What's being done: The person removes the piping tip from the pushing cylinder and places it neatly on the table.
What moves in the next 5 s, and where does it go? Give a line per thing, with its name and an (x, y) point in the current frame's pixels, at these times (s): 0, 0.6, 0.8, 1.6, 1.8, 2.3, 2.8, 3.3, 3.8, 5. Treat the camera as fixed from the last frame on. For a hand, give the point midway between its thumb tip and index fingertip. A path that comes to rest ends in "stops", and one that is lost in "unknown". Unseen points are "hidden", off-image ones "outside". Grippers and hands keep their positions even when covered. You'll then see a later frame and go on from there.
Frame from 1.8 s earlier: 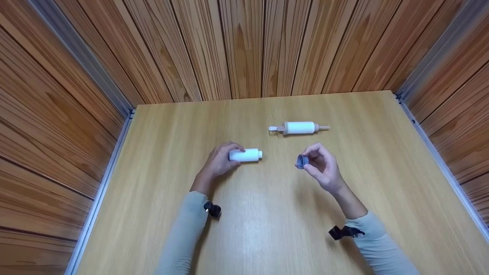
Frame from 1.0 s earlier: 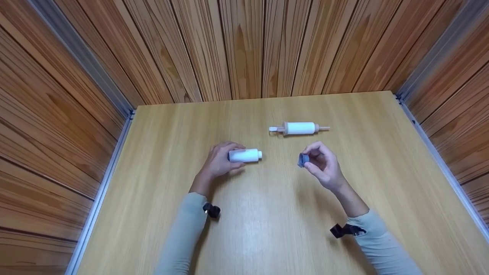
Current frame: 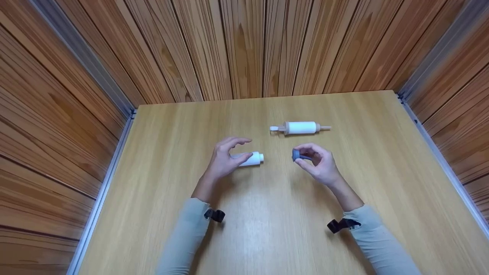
gray coupler ring: (296, 155) (288, 155) (285, 154) (279, 156) (278, 155) (278, 155) (273, 153) (273, 154) (273, 155) (276, 157)
gray piping tip: (305, 157) (297, 157) (295, 156) (288, 157) (288, 157) (287, 156) (282, 154) (281, 156) (281, 156) (271, 157)
left hand: (255, 148) (267, 151) (272, 153) (279, 156) (279, 156) (279, 155) (274, 154) (274, 155) (275, 156) (278, 158)
right hand: (300, 156) (293, 156) (290, 155) (284, 156) (284, 155) (284, 154) (290, 153) (289, 156) (290, 158) (285, 159)

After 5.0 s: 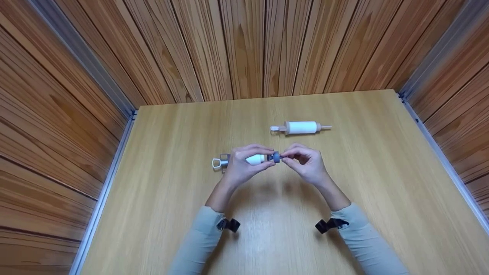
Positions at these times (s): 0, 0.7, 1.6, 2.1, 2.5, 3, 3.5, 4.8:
gray coupler ring: (277, 157) (279, 156) (283, 157) (284, 155) (286, 154) (295, 151) (311, 151) (339, 141)
gray piping tip: (271, 157) (273, 156) (275, 157) (276, 158) (276, 157) (278, 154) (288, 152) (309, 142)
left hand: (278, 158) (280, 156) (281, 158) (279, 158) (277, 157) (278, 155) (288, 153) (309, 144)
right hand: (286, 158) (290, 156) (288, 158) (289, 156) (291, 155) (300, 152) (315, 152) (344, 142)

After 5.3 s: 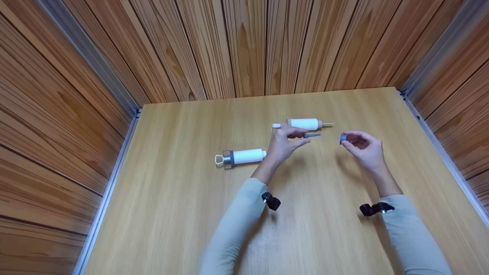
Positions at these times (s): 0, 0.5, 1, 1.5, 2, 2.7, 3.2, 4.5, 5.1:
gray coupler ring: (343, 138) (344, 141) (343, 144) (340, 146) stops
gray piping tip: (312, 135) (311, 141) (305, 147) (304, 152) stops
left hand: (312, 136) (311, 143) (306, 148) (306, 153) (304, 151) (305, 151) (305, 151) (307, 129) (305, 127)
right hand: (348, 139) (349, 141) (348, 145) (344, 146) (344, 147) (342, 147) (342, 148) (345, 145) (351, 142)

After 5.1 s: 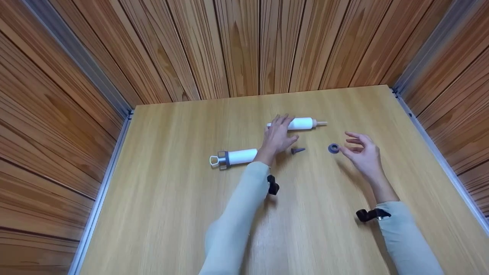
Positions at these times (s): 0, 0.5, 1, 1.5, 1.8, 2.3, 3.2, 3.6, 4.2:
white piping cylinder with pink collar and tip: (300, 124) (300, 123) (296, 124) (289, 128) (285, 130) (281, 133) (276, 128) (274, 128) (272, 129)
left hand: (299, 126) (297, 129) (294, 131) (284, 131) (281, 132) (275, 131) (270, 128) (269, 128) (267, 130)
right hand: (345, 141) (346, 138) (344, 135) (337, 135) (335, 134) (328, 135) (323, 131) (320, 130) (318, 127)

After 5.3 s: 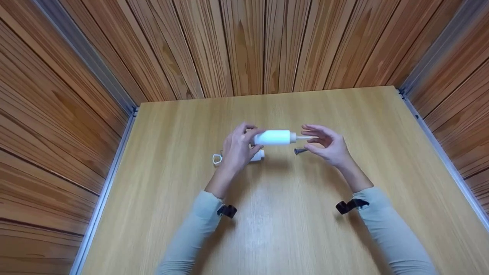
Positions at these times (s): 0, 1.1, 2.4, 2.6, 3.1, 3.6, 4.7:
white piping cylinder with pink collar and tip: (274, 137) (276, 145) (273, 150) (274, 150) (273, 151) (273, 151) (272, 155)
left hand: (267, 138) (270, 145) (268, 154) (268, 154) (268, 155) (268, 155) (266, 159)
right hand: (310, 137) (300, 148) (299, 150) (300, 151) (301, 148) (298, 150) (297, 157)

